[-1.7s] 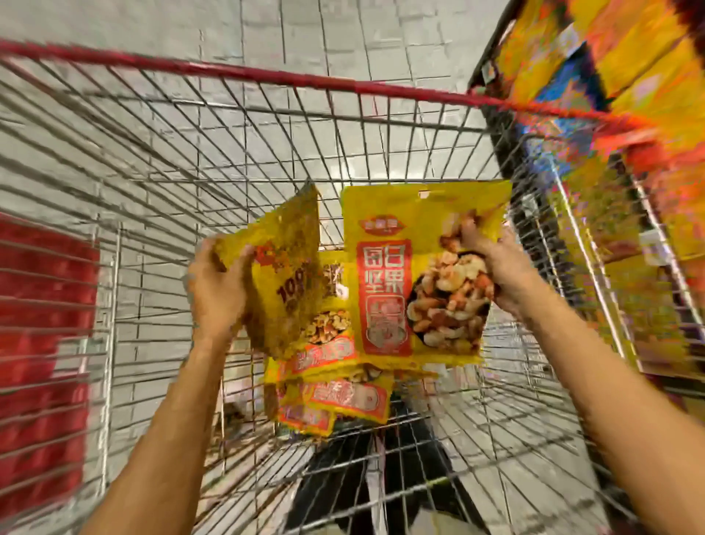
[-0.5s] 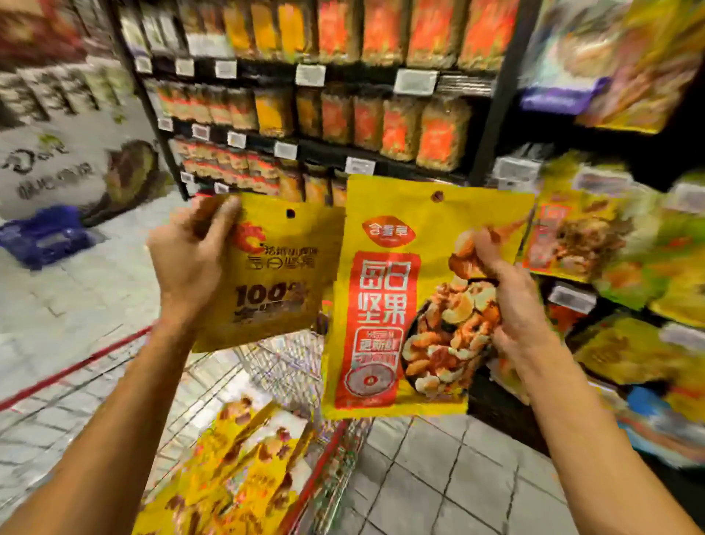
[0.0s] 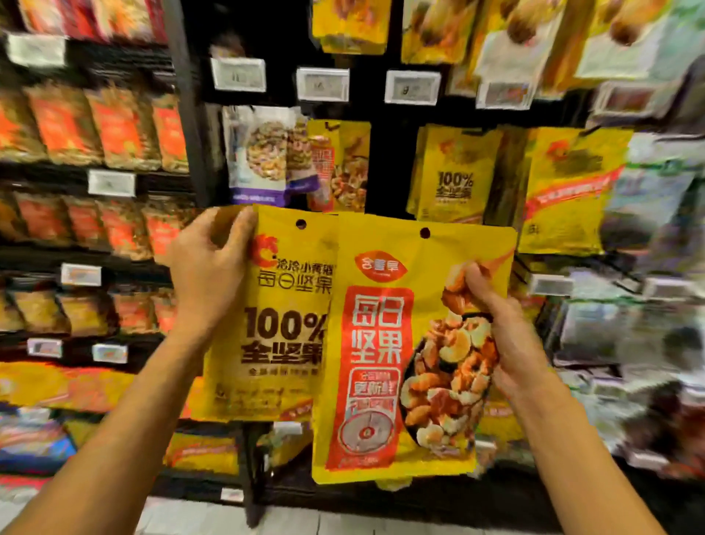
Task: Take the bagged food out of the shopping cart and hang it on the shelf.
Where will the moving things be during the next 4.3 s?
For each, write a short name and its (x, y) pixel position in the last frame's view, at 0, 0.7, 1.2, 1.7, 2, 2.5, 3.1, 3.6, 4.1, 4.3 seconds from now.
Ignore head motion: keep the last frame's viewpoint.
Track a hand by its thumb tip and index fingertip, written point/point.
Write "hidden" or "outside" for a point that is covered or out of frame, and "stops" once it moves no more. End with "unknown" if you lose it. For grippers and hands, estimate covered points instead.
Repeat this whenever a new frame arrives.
yellow 100% whole nuts bag: (275, 317) (411, 210) (457, 187) (447, 188) (466, 185) stops
yellow mixed nuts bag with red label: (405, 347) (476, 232) (516, 219) (512, 209) (491, 209) (391, 199) (328, 178) (326, 182) (326, 185) (328, 178)
left hand: (256, 206)/(260, 224) (423, 140)/(424, 159) (460, 124)/(462, 141) (453, 133)/(452, 149) (435, 141)/(437, 152) (361, 175)/(366, 181) (304, 141)/(306, 152) (307, 144)/(309, 156) (307, 142)/(307, 154) (309, 149)/(294, 139)
right hand: (471, 265)/(454, 276) (521, 191)/(512, 201) (556, 180)/(545, 193) (543, 173)/(529, 180) (519, 173)/(502, 182) (412, 175)/(402, 183) (360, 128)/(352, 157) (362, 133)/(354, 160) (363, 134)/(358, 160) (363, 140)/(357, 164)

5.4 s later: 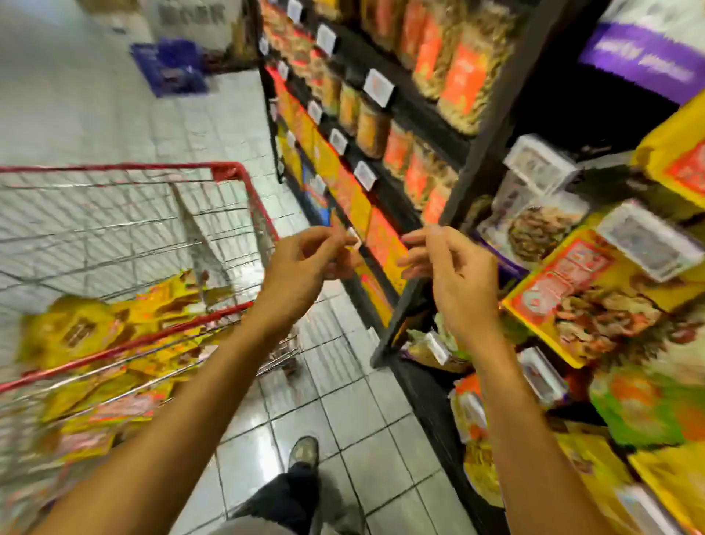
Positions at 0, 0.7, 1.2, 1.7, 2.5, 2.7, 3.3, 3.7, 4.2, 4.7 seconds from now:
yellow 100% whole nuts bag: (75, 331) (75, 331) (65, 349) (54, 372) (64, 373) (57, 350) outside (192, 168) (611, 286) outside
yellow and white macadamia bag: hidden (170, 296) (170, 296) (170, 296) (179, 306) (148, 304) (41, 158) (292, 220) outside outside
left hand: (322, 242)/(338, 251) outside unknown
right hand: (404, 229)/(382, 246) (36, 277)/(47, 294) unknown

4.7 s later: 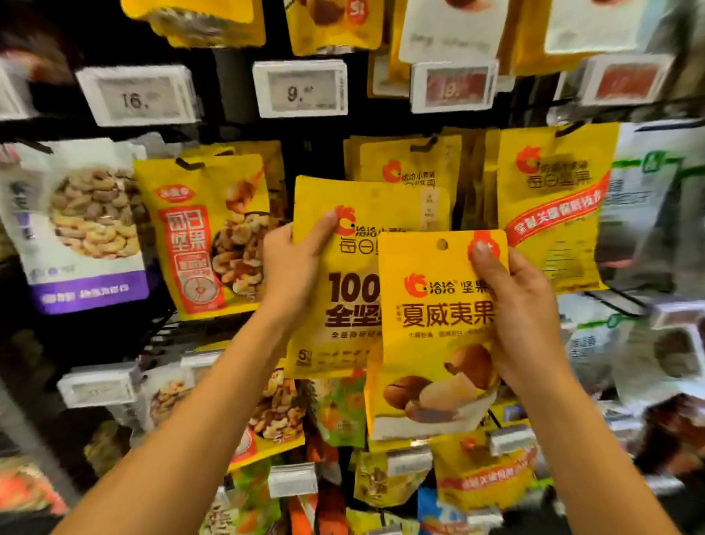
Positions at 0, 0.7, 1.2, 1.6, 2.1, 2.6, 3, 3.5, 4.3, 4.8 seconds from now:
yellow 100% whole nuts bag: (347, 276) (425, 222) (432, 223) (410, 214) (435, 207) stops
yellow and white macadamia bag: (438, 334) (520, 265) (518, 265) (502, 266) (362, 262) (317, 235) (320, 227) (310, 226) stops
left hand: (331, 213)/(340, 227) (395, 159)/(406, 168) (401, 159)/(413, 171) (393, 167)/(395, 180) (325, 208)/(347, 210) (274, 162)/(296, 188) (288, 195)/(292, 196) (132, 487)/(153, 481) unknown
right hand: (475, 243)/(458, 246) (561, 181)/(543, 181) (551, 182)/(531, 181) (536, 183)/(517, 184) (380, 178)/(367, 186) (334, 135)/(333, 159) (338, 161)/(340, 173) (241, 395)/(226, 405) unknown

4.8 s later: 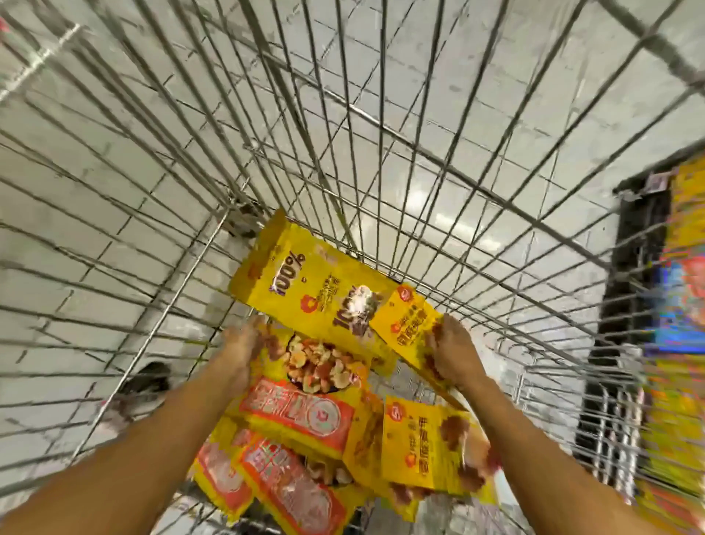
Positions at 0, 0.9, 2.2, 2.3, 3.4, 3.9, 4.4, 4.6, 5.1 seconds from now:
yellow and white macadamia bag: (416, 331) (412, 362) hidden hidden hidden hidden hidden hidden hidden
left hand: (265, 323)/(270, 334) (251, 278)/(247, 293) unknown
right hand: (428, 331)/(434, 334) (404, 355)/(417, 347) unknown

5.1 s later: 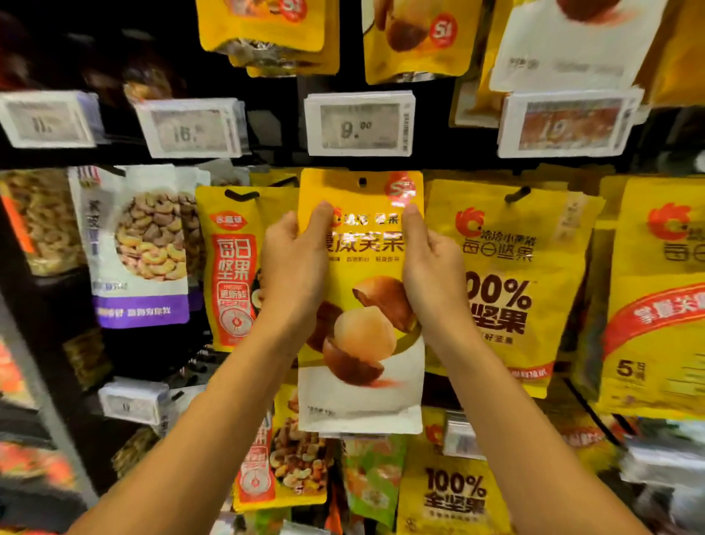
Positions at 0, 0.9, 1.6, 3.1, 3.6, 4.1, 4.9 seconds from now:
yellow and white macadamia bag: (361, 301) (362, 298) (368, 202) stops
left hand: (325, 201)/(339, 222) (331, 200)/(344, 214) outside unknown
right hand: (405, 199)/(386, 255) (404, 208)/(395, 254) (313, 493)/(289, 511) unknown

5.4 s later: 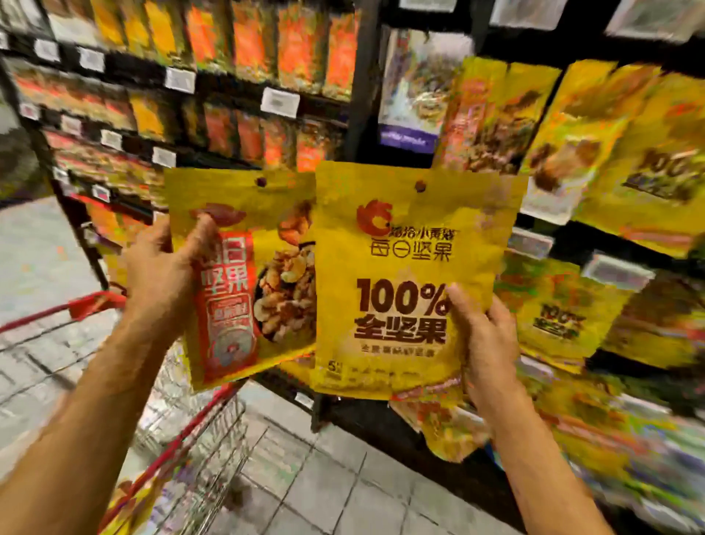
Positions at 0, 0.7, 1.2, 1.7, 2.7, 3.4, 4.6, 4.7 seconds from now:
yellow mixed nuts bag with red label: (251, 276) (470, 156) (482, 144) (498, 128) (508, 130) (508, 130) hidden hidden
yellow 100% whole nuts bag: (410, 281) (609, 209) (586, 187) (583, 191) outside outside hidden hidden
left hand: (223, 212)/(224, 211) (479, 82)/(471, 98) (495, 74)/(484, 97) (511, 85)/(490, 70) outside/(703, 106) (702, 130)/(664, 107) outside outside
right hand: (454, 287)/(455, 278) (659, 200)/(639, 209) (632, 167)/(623, 181) (629, 178)/(618, 185) outside outside outside outside/(10, 516)

